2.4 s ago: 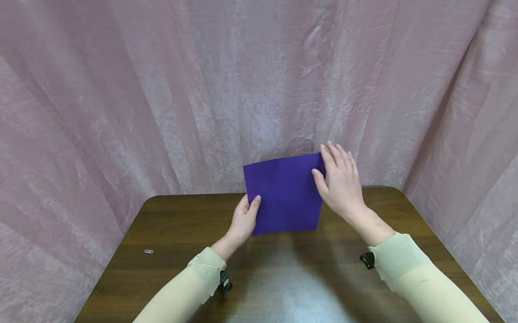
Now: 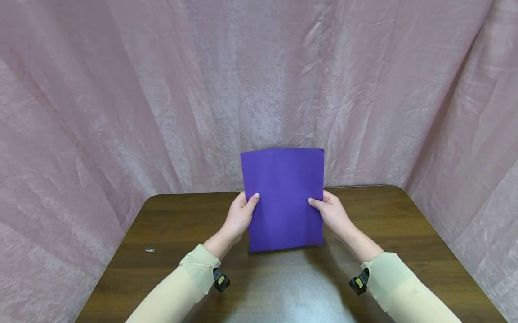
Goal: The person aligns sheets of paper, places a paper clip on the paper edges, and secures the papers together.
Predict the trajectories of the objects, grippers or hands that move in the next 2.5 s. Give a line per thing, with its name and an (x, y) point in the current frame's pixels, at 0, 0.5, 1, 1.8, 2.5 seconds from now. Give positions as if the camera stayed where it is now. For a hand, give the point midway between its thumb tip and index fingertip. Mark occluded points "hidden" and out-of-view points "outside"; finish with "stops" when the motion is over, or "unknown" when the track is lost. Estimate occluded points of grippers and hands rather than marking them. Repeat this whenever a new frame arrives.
stack of purple paper sheets: (284, 199) (283, 211) (283, 223) (285, 229) (284, 230)
left hand: (257, 194) (256, 201) (257, 212) (260, 216) (260, 217)
right hand: (304, 197) (302, 210) (301, 219) (302, 222) (298, 222)

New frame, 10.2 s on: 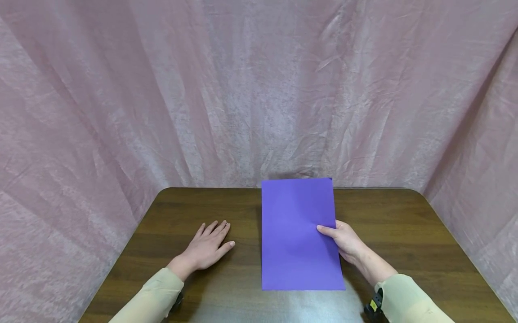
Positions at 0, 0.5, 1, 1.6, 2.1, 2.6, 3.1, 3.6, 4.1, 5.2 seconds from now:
small white paper clip: hidden hidden (239, 224) (238, 224) (238, 224) (239, 224) (239, 225) (239, 224) (239, 224) (234, 214)
left hand: (229, 233) (241, 232) (236, 224) (232, 218) (234, 220) (239, 223) (238, 224) (238, 224) (237, 224) (232, 214)

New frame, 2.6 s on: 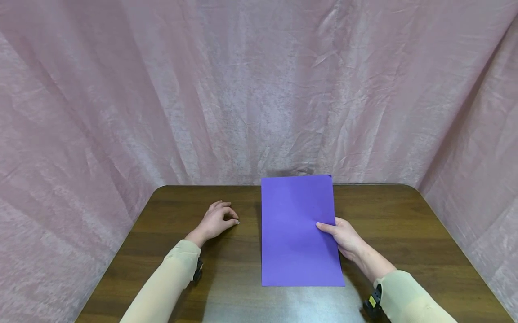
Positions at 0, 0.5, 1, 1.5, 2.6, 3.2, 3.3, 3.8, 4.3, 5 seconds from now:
small white paper clip: (236, 222) (237, 222) (236, 222) (236, 221) (231, 211) (230, 211) (230, 210) (230, 208) (231, 205) (236, 196)
left hand: (236, 220) (235, 221) (235, 221) (234, 221) (229, 212) (227, 209) (227, 208) (225, 203) (226, 201) (230, 194)

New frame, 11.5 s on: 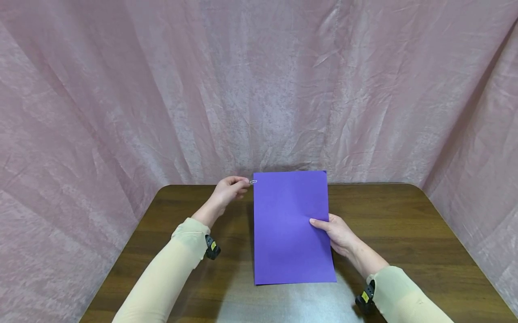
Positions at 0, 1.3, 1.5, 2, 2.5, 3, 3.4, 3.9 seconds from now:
left hand: (246, 181) (248, 178) (248, 178) (249, 179) (248, 179) (244, 176) (240, 185) (256, 209)

